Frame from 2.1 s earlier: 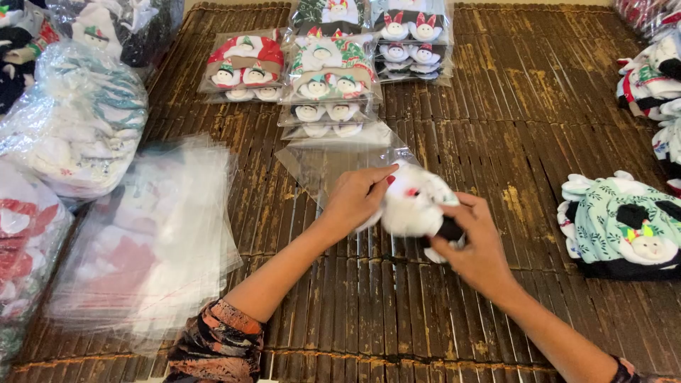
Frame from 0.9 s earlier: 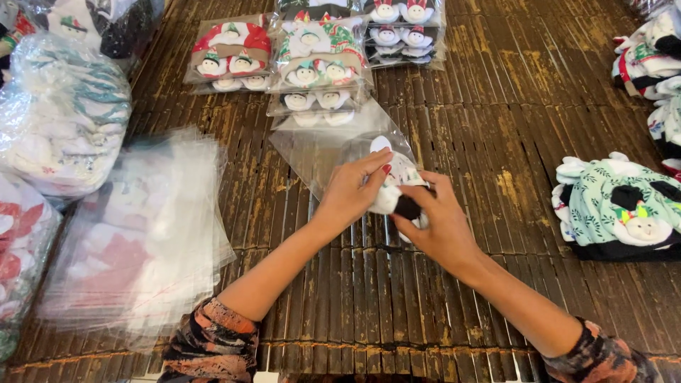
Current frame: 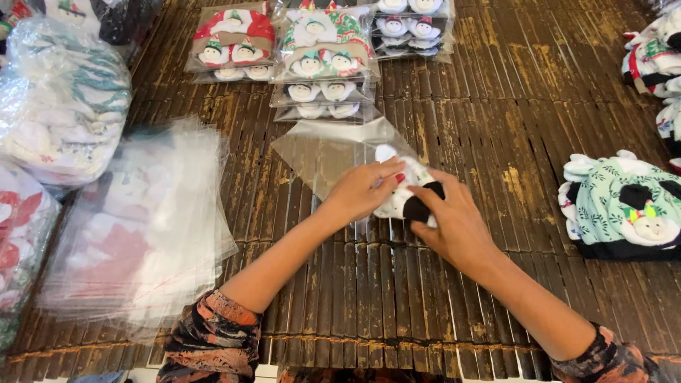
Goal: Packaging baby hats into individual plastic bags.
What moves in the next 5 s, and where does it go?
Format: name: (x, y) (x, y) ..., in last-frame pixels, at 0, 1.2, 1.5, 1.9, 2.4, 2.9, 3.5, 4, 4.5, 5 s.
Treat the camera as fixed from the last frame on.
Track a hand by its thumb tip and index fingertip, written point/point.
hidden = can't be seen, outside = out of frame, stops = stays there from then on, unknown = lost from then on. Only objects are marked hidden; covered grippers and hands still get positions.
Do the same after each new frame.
white baby hat and booties set: (408, 189) (409, 192) (410, 194) (406, 200) (405, 196) (407, 197) (400, 203) (403, 198) (394, 194) (396, 196)
clear plastic bag: (347, 162) (373, 167) (377, 169) (382, 160) (387, 157) (383, 163) (373, 175) (377, 169) (371, 169) (388, 172)
left hand: (397, 181)/(410, 165) (394, 234)/(406, 201) (379, 228)/(376, 204) (386, 214)/(360, 190) (374, 198)/(360, 178) (370, 210)/(371, 176) (359, 258)/(353, 247) (397, 216)/(405, 186) (416, 255)/(397, 190) (387, 249)/(391, 203)
right hand: (420, 223)/(411, 187) (417, 219)/(427, 193) (414, 215)/(428, 192) (411, 223)/(428, 199) (410, 215)/(424, 194) (414, 219)/(425, 194) (421, 203)/(431, 184) (433, 205)/(431, 190) (430, 199)/(446, 152) (430, 246)/(438, 168)

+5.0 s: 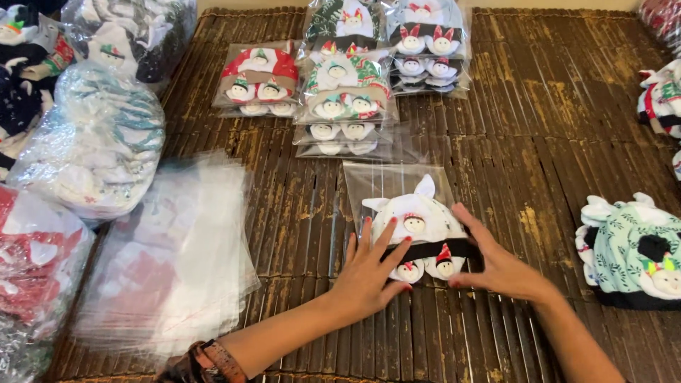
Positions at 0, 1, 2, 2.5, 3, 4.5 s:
white baby hat and booties set: (415, 232) (419, 212) (419, 220) (426, 240) (409, 212) (408, 202)
clear plastic bag: (406, 209) (417, 187) (413, 200) (416, 224) (410, 224) (412, 220)
left hand: (407, 284)/(410, 239) (392, 248)/(400, 219) (409, 248)/(425, 225) (419, 288)/(437, 257) (417, 285)/(441, 259) (367, 243)/(349, 213)
right hand: (450, 284)/(456, 204) (445, 252)/(442, 217) (411, 270)/(412, 245) (419, 302)/(413, 266) (402, 254)/(400, 221) (478, 220)/(476, 218)

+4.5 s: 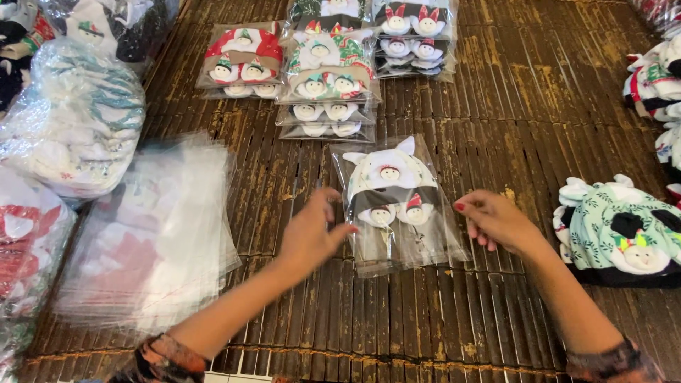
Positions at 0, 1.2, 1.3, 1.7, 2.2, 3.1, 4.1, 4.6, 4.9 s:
left hand: (350, 224)/(334, 195) (395, 245)/(384, 250) (393, 250)/(383, 247) (363, 203)/(370, 183) (366, 203)/(372, 183) (360, 204)/(377, 190) (351, 206)/(370, 181) (352, 228)/(345, 233) (348, 230)/(345, 224)
right hand: (462, 204)/(461, 203) (403, 256)/(389, 232) (392, 244)/(385, 222) (378, 214)/(396, 201) (383, 216)/(391, 206) (392, 209)/(390, 200) (413, 311)/(404, 264) (453, 212)/(450, 220) (460, 209)/(459, 212)

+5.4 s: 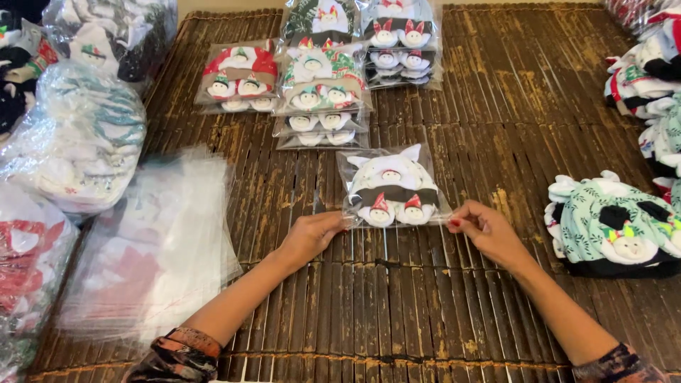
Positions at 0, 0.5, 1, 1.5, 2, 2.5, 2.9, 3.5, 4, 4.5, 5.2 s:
white baby hat and booties set: (393, 187) (390, 191) (404, 144) (315, 62) (322, 64) (316, 56) stops
clear plastic bag: (393, 189) (390, 193) (402, 146) (314, 64) (321, 66) (316, 58) stops
mint leaf-print baby hat: (609, 224) (609, 224) (609, 224) (609, 224) (609, 224) (609, 224) (607, 214) (513, 194) (389, 202) (377, 208) (377, 208)
mint leaf-print baby bootie: (621, 232) (621, 232) (621, 232) (621, 232) (621, 232) (627, 223) (632, 215) (480, 220) (372, 223) (359, 224) (363, 222)
mint leaf-print baby bootie: (662, 224) (662, 224) hidden hidden hidden hidden (673, 213) (519, 216) (413, 219) (396, 215) (437, 196)
left hand: (340, 225)/(348, 225) (348, 199)/(329, 193) (359, 159)/(356, 141) (278, 73)/(280, 64) (285, 78)/(286, 71) (304, 136)/(306, 120) (383, 205)/(390, 197) (470, 180)/(495, 194) (392, 215)/(372, 168) (347, 202)/(340, 190) (367, 204)/(362, 202)
right hand: (457, 222)/(454, 220) (438, 195)/(445, 192) (450, 170)/(457, 148) (354, 67)/(355, 55) (367, 82)/(362, 63) (569, 237)/(577, 180) (588, 244)/(618, 200) (548, 194)/(551, 198) (431, 205)/(435, 203) (404, 250)/(401, 217) (456, 229)/(447, 194)

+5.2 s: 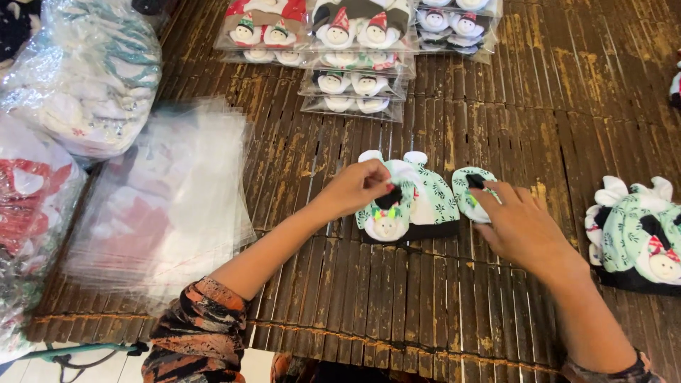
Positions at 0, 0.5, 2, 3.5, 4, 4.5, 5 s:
mint leaf-print baby hat: (415, 200) (415, 200) (403, 198) (411, 180) (405, 177) (407, 176) (411, 175)
mint leaf-print baby bootie: (386, 210) (394, 211) (435, 183) (390, 213) (393, 207) (393, 210) (397, 211)
mint leaf-print baby bootie: (476, 194) (491, 201) stops
left hand: (390, 189)/(384, 186) (390, 179)/(386, 183) (384, 237)/(389, 225) (388, 192)/(384, 192) (370, 190)/(391, 188) (381, 207)/(383, 200) (383, 206)/(386, 204)
right hand: (482, 227)/(478, 189) (400, 225)/(414, 209) (447, 176)/(442, 177) (398, 226)/(387, 213) (398, 219)/(404, 197) (399, 221)/(403, 202) (409, 206)/(412, 199)

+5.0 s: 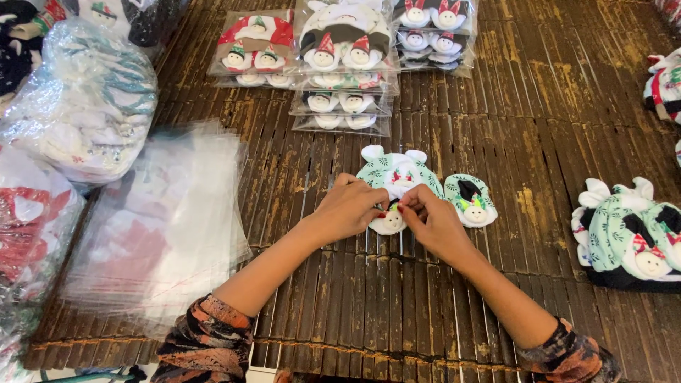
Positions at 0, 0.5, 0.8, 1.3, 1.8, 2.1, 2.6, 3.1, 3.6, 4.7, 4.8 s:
mint leaf-print baby bootie: (470, 200) (470, 200) (470, 200) (470, 200) (470, 197) (471, 195) (470, 187) (458, 201) hidden (426, 223) (428, 223)
left hand: (376, 213)/(378, 210) (381, 211)/(385, 200) (385, 211)/(389, 194) (379, 209)/(385, 176) (383, 200)/(380, 167) (376, 173)/(377, 156) (399, 208)/(409, 203) (419, 196)/(417, 195) (428, 199)/(426, 196) (409, 213)/(408, 204) (412, 213)/(410, 205)
right hand: (402, 212)/(404, 205) (398, 213)/(395, 189) (400, 207)/(398, 189) (426, 189)/(424, 170) (478, 207)/(477, 191) (466, 234)/(462, 205) (471, 202)/(468, 190) (440, 211)/(446, 193) (416, 225)/(409, 213) (429, 211)/(430, 206) (429, 211)/(429, 204)

